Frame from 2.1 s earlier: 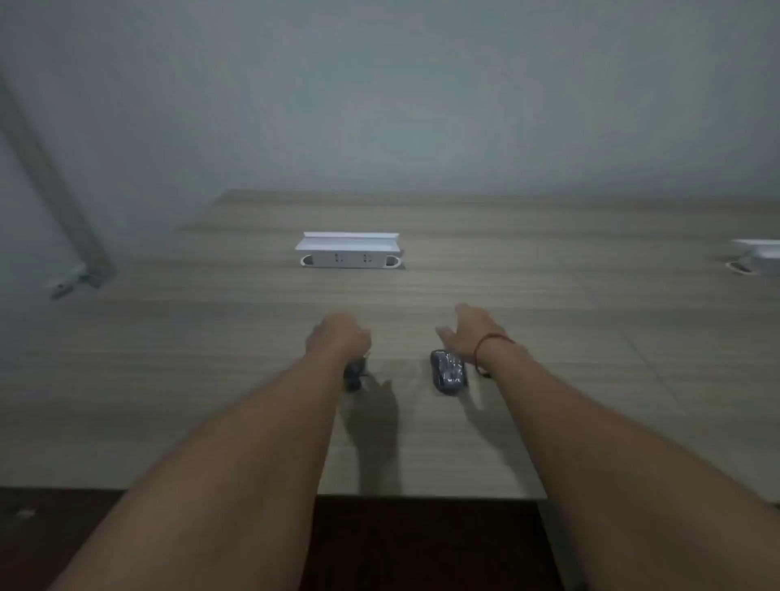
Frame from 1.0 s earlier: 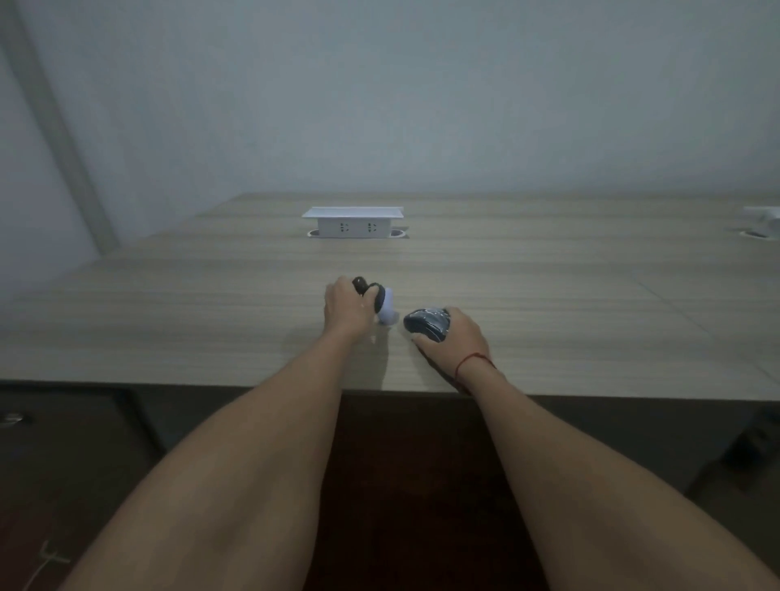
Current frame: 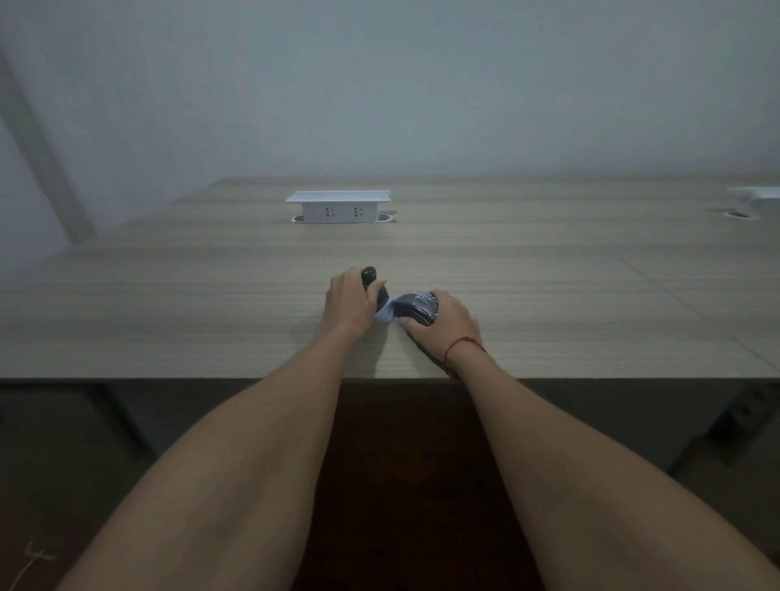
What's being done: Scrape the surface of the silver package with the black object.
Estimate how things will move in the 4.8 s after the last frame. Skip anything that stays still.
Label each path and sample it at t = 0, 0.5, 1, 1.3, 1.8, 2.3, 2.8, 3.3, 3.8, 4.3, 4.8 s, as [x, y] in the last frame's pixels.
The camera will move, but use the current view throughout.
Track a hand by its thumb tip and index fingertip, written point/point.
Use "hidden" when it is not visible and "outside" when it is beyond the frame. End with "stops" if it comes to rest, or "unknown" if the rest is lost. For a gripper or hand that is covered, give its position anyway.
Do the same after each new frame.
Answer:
black-handled brush with white bristles: [378, 294] [384, 292] [381, 289] [390, 261] [384, 266] [391, 265] [383, 268] [377, 284] [376, 293] [375, 288] [373, 278]
left hand: [380, 276]/[367, 285] [389, 273]/[375, 278] [384, 277]/[377, 282] [389, 237]/[381, 255] [387, 247]/[374, 267] [393, 245]/[385, 260] [381, 248]/[374, 266] [380, 267]/[373, 285] [379, 277]/[369, 292] [377, 270]/[369, 285] [375, 262]/[369, 277]

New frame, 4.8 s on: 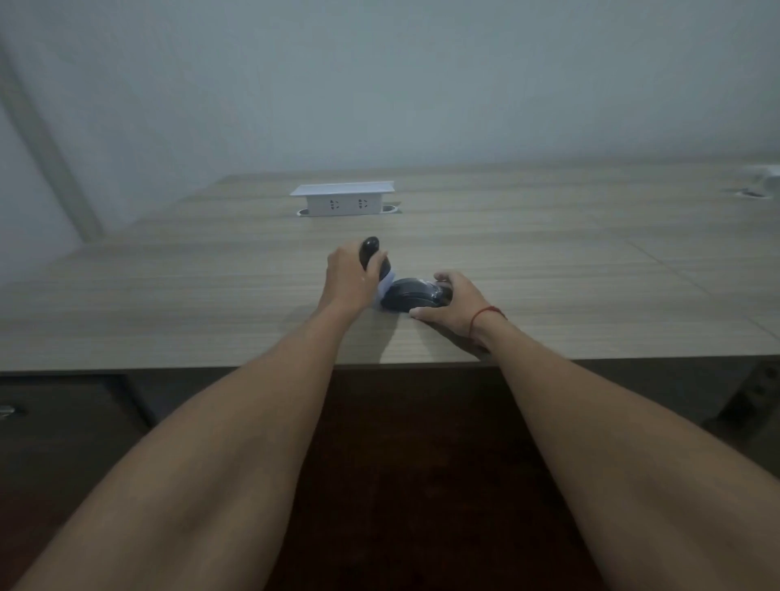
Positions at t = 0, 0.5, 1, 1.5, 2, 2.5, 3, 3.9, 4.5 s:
black-handled brush with white bristles: [380, 266] [378, 265] [379, 276] [369, 284] [377, 272] [378, 278] [367, 289] [380, 284] [383, 258]
left hand: [381, 250]/[376, 265] [378, 251]/[372, 267] [378, 261]/[373, 272] [370, 266]/[360, 278] [375, 256]/[369, 274] [380, 260]/[373, 273] [371, 272]/[365, 285] [386, 268]/[375, 280] [384, 240]/[376, 256]
right hand: [409, 314]/[433, 281] [406, 276]/[448, 281] [398, 285]/[430, 286] [396, 296]/[434, 278] [408, 299]/[425, 291] [384, 300]/[418, 295] [377, 309]/[406, 298] [377, 314]/[408, 301] [383, 313]/[408, 296]

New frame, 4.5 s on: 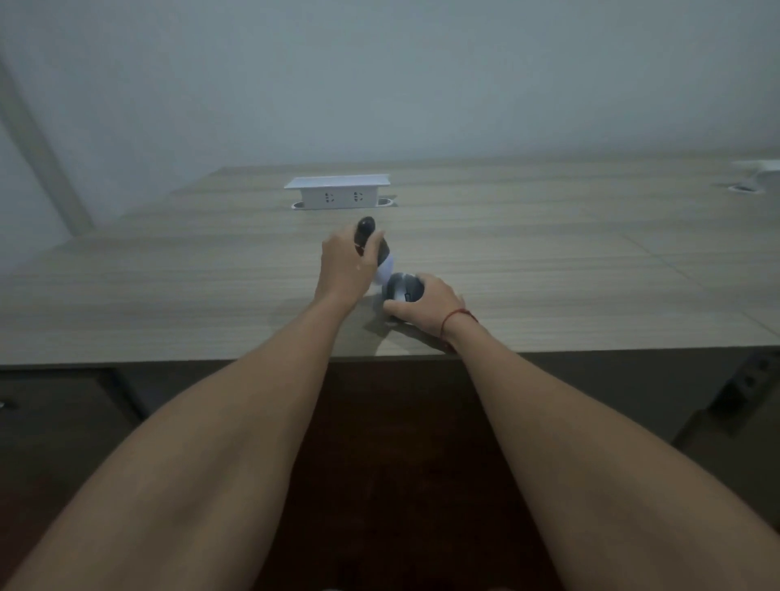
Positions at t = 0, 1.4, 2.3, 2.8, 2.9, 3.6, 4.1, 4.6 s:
black-handled brush with white bristles: [378, 250] [376, 248] [369, 262] [368, 267] [380, 271] [379, 280] [377, 283] [381, 277]
left hand: [379, 232]/[371, 248] [377, 228]/[372, 245] [371, 247]/[366, 260] [368, 254]/[364, 267] [376, 253]/[372, 273] [376, 263]/[373, 270] [369, 266]/[368, 279] [367, 259]/[373, 277]
right hand: [378, 305]/[403, 289] [397, 308]/[411, 274] [388, 304]/[416, 275] [405, 284]/[420, 272] [404, 278]/[421, 271] stops

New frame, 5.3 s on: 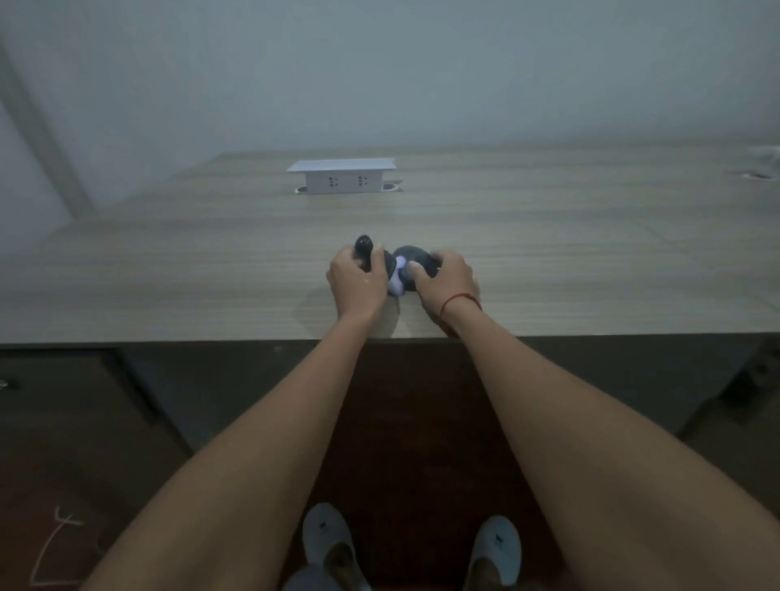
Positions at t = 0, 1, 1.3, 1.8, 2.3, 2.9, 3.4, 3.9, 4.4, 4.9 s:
black-handled brush with white bristles: [383, 262] [388, 233] [412, 241] [391, 265] [392, 264] [399, 233] [414, 235] [391, 254] [424, 235] [381, 251]
glossy dark gray computer mouse: [416, 266] [417, 272] [425, 279] [430, 281] [429, 278] [423, 272] [426, 273] [423, 278] [424, 275] [418, 278]
left hand: [376, 243]/[374, 257] [394, 221]/[386, 228] [417, 226]/[408, 236] [401, 247]/[386, 254] [400, 250]/[393, 253] [403, 216]/[395, 230] [417, 217]/[406, 233] [400, 240]/[393, 249] [435, 220]/[417, 232] [379, 230]/[371, 248]
right hand: [414, 260]/[432, 255] [398, 289]/[427, 274] [409, 302]/[426, 269] [456, 289]/[458, 258] [401, 287]/[440, 266] [397, 282]/[439, 250] [399, 284]/[438, 248] [402, 290]/[440, 248] [402, 289]/[436, 250] [420, 272]/[427, 258]

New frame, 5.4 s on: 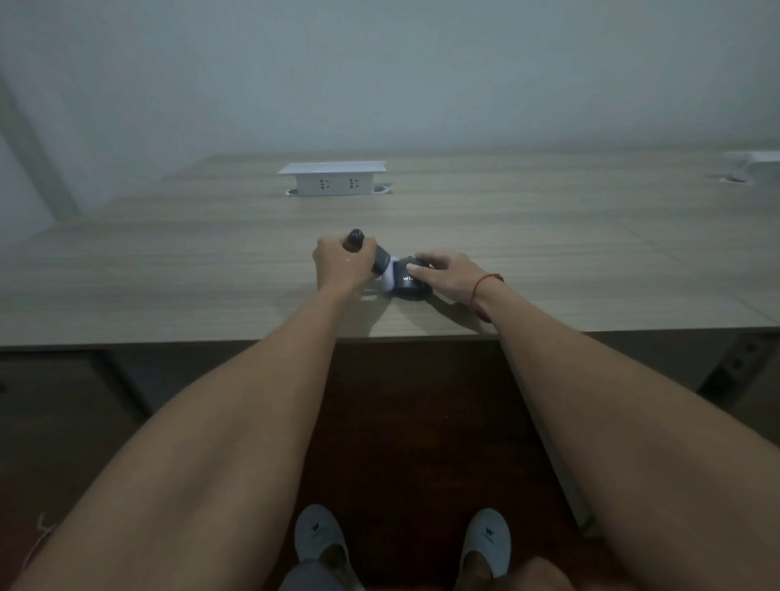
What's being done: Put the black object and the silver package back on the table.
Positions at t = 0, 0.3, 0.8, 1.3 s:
black-handled brush with white bristles: [375, 257] [369, 273] [359, 275] [358, 287]
left hand: [370, 236]/[367, 249] [369, 250]/[363, 265] [354, 254]/[338, 273] [368, 279]/[343, 281]
right hand: [409, 269]/[415, 259] [409, 269]/[417, 257] [433, 259]/[425, 264] [410, 267]/[425, 258]

